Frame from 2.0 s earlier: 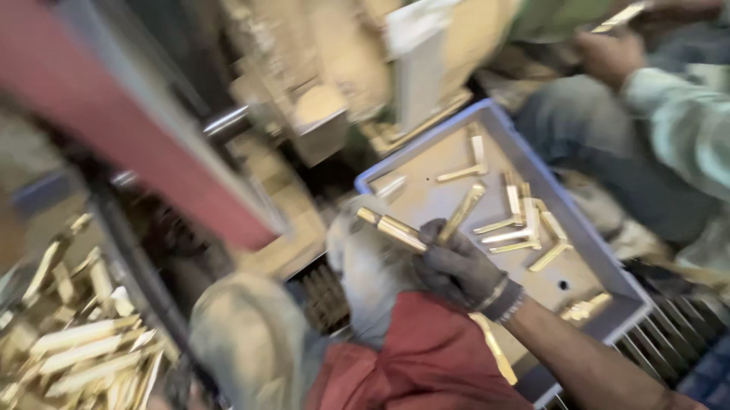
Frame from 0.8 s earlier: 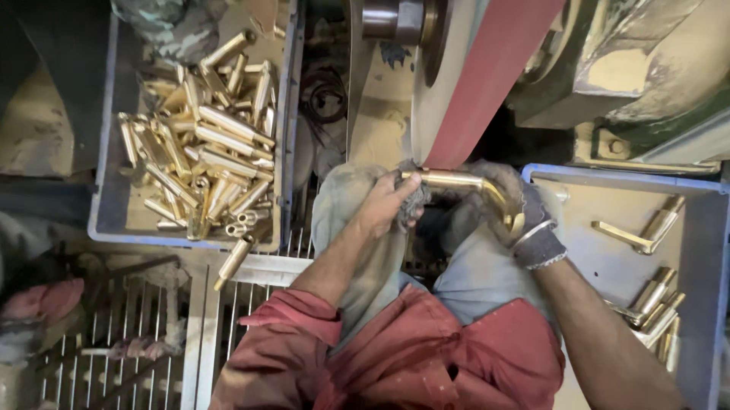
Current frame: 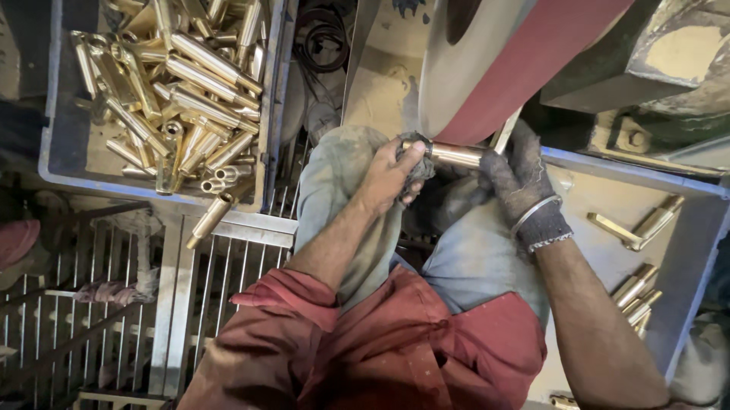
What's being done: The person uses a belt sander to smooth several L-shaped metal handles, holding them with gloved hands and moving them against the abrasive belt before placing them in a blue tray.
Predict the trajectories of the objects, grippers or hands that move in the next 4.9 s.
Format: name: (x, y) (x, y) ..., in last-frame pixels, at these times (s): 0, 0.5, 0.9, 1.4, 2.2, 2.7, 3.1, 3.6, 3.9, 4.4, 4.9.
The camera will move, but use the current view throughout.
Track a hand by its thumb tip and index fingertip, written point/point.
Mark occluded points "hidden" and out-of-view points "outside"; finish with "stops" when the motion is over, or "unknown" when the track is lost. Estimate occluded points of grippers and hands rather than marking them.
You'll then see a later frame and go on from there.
L-shaped brass handle: (470, 155) (463, 158) (467, 160) (477, 165) (456, 160) (472, 157) (463, 155) (453, 152) (448, 154) (464, 154) (444, 147)
small grey rag: (419, 163) (416, 163) (417, 169) (411, 173) (415, 166) (408, 169) (402, 163) (406, 164) (405, 163) (398, 163) (397, 163)
left hand: (422, 145)/(426, 148) (419, 144)/(425, 147) (422, 148)/(428, 148) (417, 145)/(428, 147) (414, 139)/(420, 145) (407, 140)/(418, 147) (405, 135)/(411, 140) (404, 134)/(411, 142) (404, 133)/(410, 141) (396, 133)/(405, 139) (394, 129)/(401, 138)
right hand: (488, 158)/(504, 124) (489, 136)/(478, 166) (493, 166)/(494, 143) (475, 180)/(497, 156) (488, 148)/(476, 158) (484, 170)/(521, 123) (464, 172)/(486, 150) (474, 158)/(494, 127) (479, 133)/(474, 148) (466, 170)/(495, 143) (468, 154)/(485, 136)

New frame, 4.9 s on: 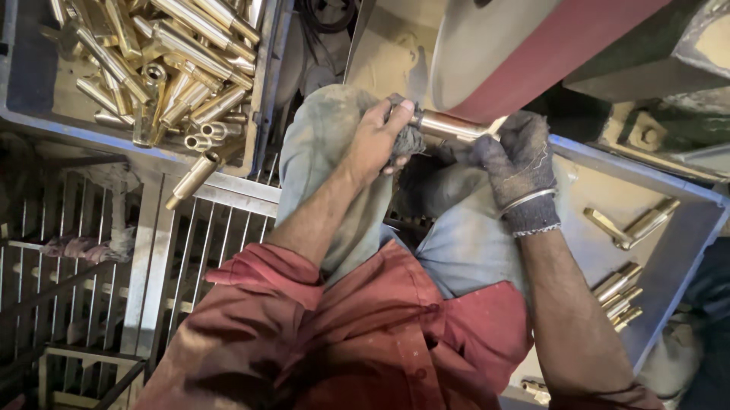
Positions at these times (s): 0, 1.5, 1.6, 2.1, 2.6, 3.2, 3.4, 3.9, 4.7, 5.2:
L-shaped brass handle: (460, 129) (449, 130) (450, 132) (479, 139) (475, 138) (452, 134) (449, 134) (458, 133) (463, 270) (461, 174)
small grey rag: (407, 140) (404, 142) (405, 142) (407, 150) (399, 145) (400, 144) (400, 145) (406, 149) (441, 182) (441, 148)
left hand: (409, 102)/(415, 114) (405, 105)/(410, 112) (407, 105)/(411, 115) (413, 110)/(422, 121) (402, 110)/(409, 114) (403, 108)/(406, 116) (404, 106)/(409, 116) (412, 110)/(415, 126) (452, 201)/(462, 174) (457, 137)/(463, 141)
right hand: (485, 140)/(505, 122) (485, 131)/(491, 128) (490, 123)/(489, 125) (496, 154)/(516, 139) (471, 155)/(496, 133) (481, 141)/(495, 133) (484, 138)/(489, 134) (512, 125)/(495, 139) (511, 257)/(450, 234) (450, 191)/(442, 156)

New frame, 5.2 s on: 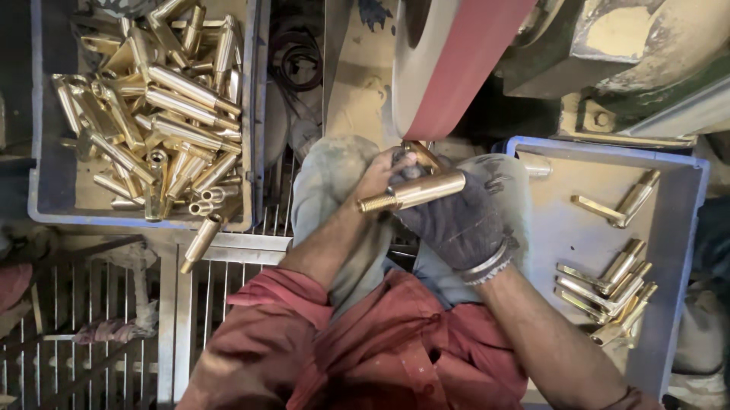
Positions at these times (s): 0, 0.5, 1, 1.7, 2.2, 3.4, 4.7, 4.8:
L-shaped brass handle: (424, 188) (413, 170) (400, 164) (405, 163) (446, 252) (419, 170) (156, 122) (159, 123)
small grey rag: (405, 167) (398, 151) (385, 146) (391, 148) (422, 174) hidden (122, 155) (124, 156)
left hand: (416, 155)/(423, 157) (394, 146)/(412, 148) (380, 149)/(394, 150) (392, 144)/(406, 147) (428, 188)/(432, 161) (410, 151)/(422, 147) (159, 149)/(108, 154) (160, 155)/(111, 158)
right hand: (416, 206)/(398, 177) (398, 187)/(390, 154) (384, 177)/(379, 145) (436, 155)/(406, 143) (478, 229)/(432, 226) (449, 158)/(417, 142) (414, 214)/(382, 217) (416, 213)/(384, 217)

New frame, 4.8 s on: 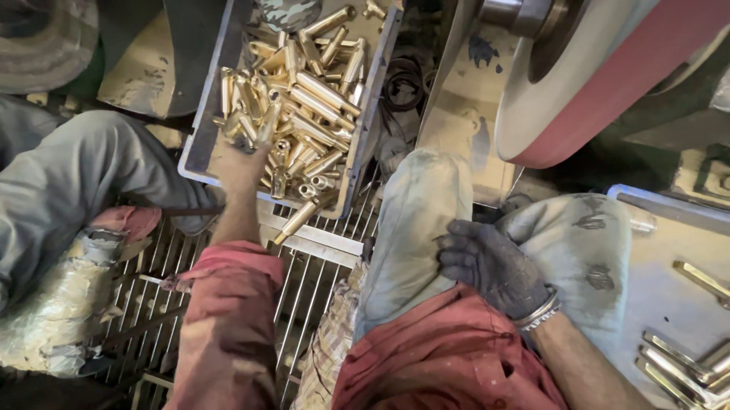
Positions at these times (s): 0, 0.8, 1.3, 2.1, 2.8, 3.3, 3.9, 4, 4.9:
L-shaped brass handle: (269, 121) (260, 137) stops
L-shaped brass handle: hidden hidden (689, 354) outside (544, 286) (548, 180) (538, 170) (531, 169) (539, 172)
small grey rag: (241, 142) (410, 214) (397, 214) (434, 212) (457, 263) (476, 184) (479, 178) (480, 179) (468, 178)
left hand: (267, 145)/(231, 143) (416, 220)/(417, 200) (408, 227)/(399, 206) (444, 226)/(447, 207) (481, 264)/(480, 249) (486, 159)/(493, 163) (484, 150)/(489, 161) (483, 151)/(489, 161) (473, 150)/(478, 157)
right hand: (487, 228)/(454, 227) (718, 325)/(700, 304) (673, 367)/(671, 367) (671, 304)/(671, 305) (548, 307)/(536, 291) (552, 192)/(563, 163) (553, 176)/(571, 144) (555, 169)/(577, 135) (538, 185)/(565, 154)

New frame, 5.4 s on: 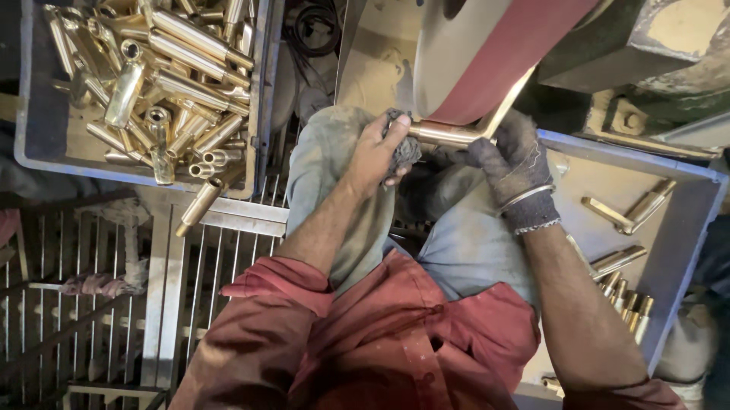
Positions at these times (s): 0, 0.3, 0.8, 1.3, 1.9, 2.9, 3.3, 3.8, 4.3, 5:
L-shaped brass handle: (465, 134) (450, 139) (470, 137) (452, 131) (440, 135) (435, 135) (433, 135) (458, 138) (438, 134) (432, 135)
small grey rag: (404, 150) (404, 152) (398, 151) (395, 147) (394, 148) (389, 151) stops
left hand: (406, 118)/(410, 128) (406, 118)/(411, 128) (401, 118)/(408, 124) (395, 115)/(400, 124) (395, 116)/(399, 126) (389, 116)/(393, 124) stops
right hand: (479, 144)/(490, 116) (485, 122)/(484, 131) (478, 154)/(502, 132) (466, 143)/(483, 113) (476, 119)/(483, 120) (467, 139)/(478, 123) (471, 120)/(472, 115) (465, 157)/(488, 127) (460, 143)/(470, 125) (472, 121)/(470, 126)

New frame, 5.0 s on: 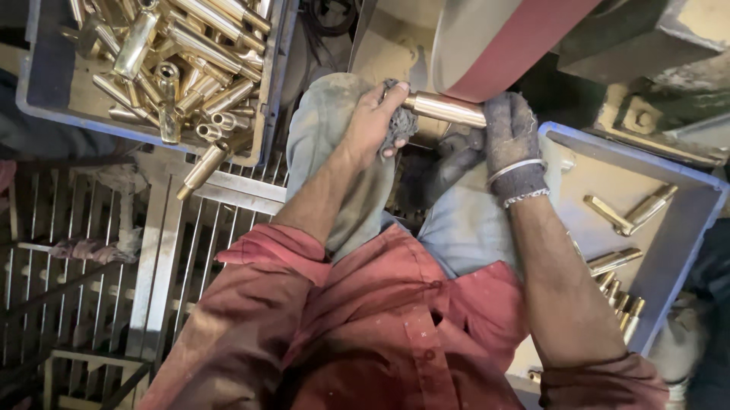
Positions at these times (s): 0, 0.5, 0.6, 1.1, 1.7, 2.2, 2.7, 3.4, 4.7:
L-shaped brass handle: (449, 109) (481, 194) (492, 210) (456, 206) (450, 159) (438, 124) (429, 111) (436, 118) (436, 129)
small grey rag: (399, 124) (421, 198) (422, 175) (433, 145) (439, 120) (429, 106) (422, 100) (429, 98) (430, 110)
left hand: (404, 84)/(409, 98) (427, 224)/(442, 192) (431, 206)/(439, 184) (455, 148)/(456, 141) (452, 120)/(461, 118) (429, 112)/(442, 112) (417, 105)/(437, 108) (431, 104)/(444, 104) (429, 114)/(439, 116)
right hand: (493, 97)/(489, 104) (510, 183)/(497, 171) (512, 197)/(492, 179) (509, 189)/(451, 180) (502, 156)/(469, 139) (488, 113)/(458, 99) (480, 98)/(452, 89) (488, 112)/(456, 101) (482, 126)/(455, 113)

